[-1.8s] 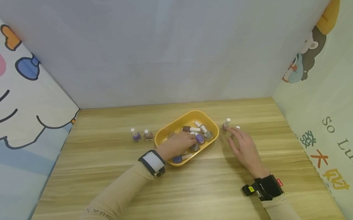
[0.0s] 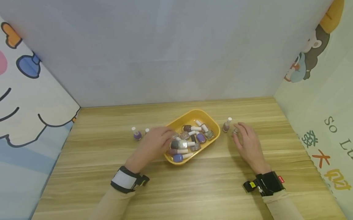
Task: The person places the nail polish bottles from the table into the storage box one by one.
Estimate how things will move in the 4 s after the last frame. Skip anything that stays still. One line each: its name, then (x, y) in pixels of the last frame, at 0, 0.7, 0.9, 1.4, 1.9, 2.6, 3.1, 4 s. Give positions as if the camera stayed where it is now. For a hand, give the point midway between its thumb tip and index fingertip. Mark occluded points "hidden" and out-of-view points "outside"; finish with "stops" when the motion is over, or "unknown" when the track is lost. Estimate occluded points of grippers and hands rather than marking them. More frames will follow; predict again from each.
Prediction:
silver glitter nail polish bottle: (236, 132) (236, 132) (236, 132) (236, 132) (235, 134) (235, 135) (236, 128) (222, 126)
left hand: (172, 135) (157, 138) (150, 138) (142, 139) (139, 142) (141, 145) (143, 146) (145, 146)
right hand: (229, 129) (229, 129) (229, 129) (229, 129) (231, 129) (232, 130) (233, 124) (220, 120)

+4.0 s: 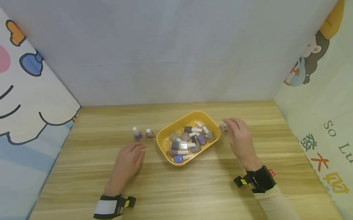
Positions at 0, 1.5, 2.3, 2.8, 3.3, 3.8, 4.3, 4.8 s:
silver glitter nail polish bottle: (224, 127) (200, 138) (189, 135) (187, 136) (186, 136) (186, 136) (189, 137) (194, 138)
right hand: (221, 122) (196, 134) (187, 131) (183, 132) (182, 133) (182, 132) (186, 132) (197, 131)

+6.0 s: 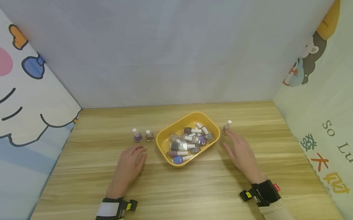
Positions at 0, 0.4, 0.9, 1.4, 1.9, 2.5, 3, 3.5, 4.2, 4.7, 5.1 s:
purple nail polish bottle: (137, 136) (137, 136) (137, 136) (138, 135) (138, 136) (139, 129) (156, 129) (168, 134) (176, 140) stops
left hand: (146, 149) (143, 146) (134, 133) (137, 129) (138, 129) (139, 124) (156, 126) (168, 132) (172, 142) (174, 141) (175, 139)

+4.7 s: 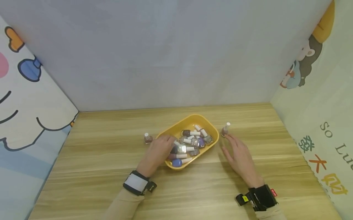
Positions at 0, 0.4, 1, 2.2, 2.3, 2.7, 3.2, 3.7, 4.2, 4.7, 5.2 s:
purple nail polish bottle: (175, 143) (176, 143) (176, 145) (167, 146) stops
left hand: (173, 144) (173, 141) (173, 143) (167, 141) (164, 140) (150, 138) (139, 140) (137, 143) (138, 145) stops

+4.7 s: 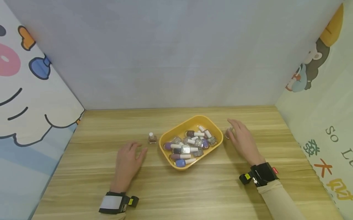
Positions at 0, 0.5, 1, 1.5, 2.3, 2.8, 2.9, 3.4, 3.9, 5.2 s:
mauve nail polish bottle: (228, 133) (228, 133) (230, 126) (220, 129) (210, 141) (209, 143) (208, 143) (208, 145) stops
right hand: (223, 124) (225, 125) (227, 121) (217, 123) (205, 135) (204, 135) (203, 135) (203, 134) stops

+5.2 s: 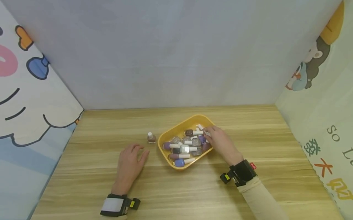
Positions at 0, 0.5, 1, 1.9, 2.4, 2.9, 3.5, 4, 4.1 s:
left hand: (146, 147) (147, 147) (147, 148) (146, 148) (146, 148) (147, 147) (146, 140) (149, 134) (149, 134)
right hand: (200, 133) (201, 133) (208, 133) (223, 136) (226, 138) (228, 137) stops

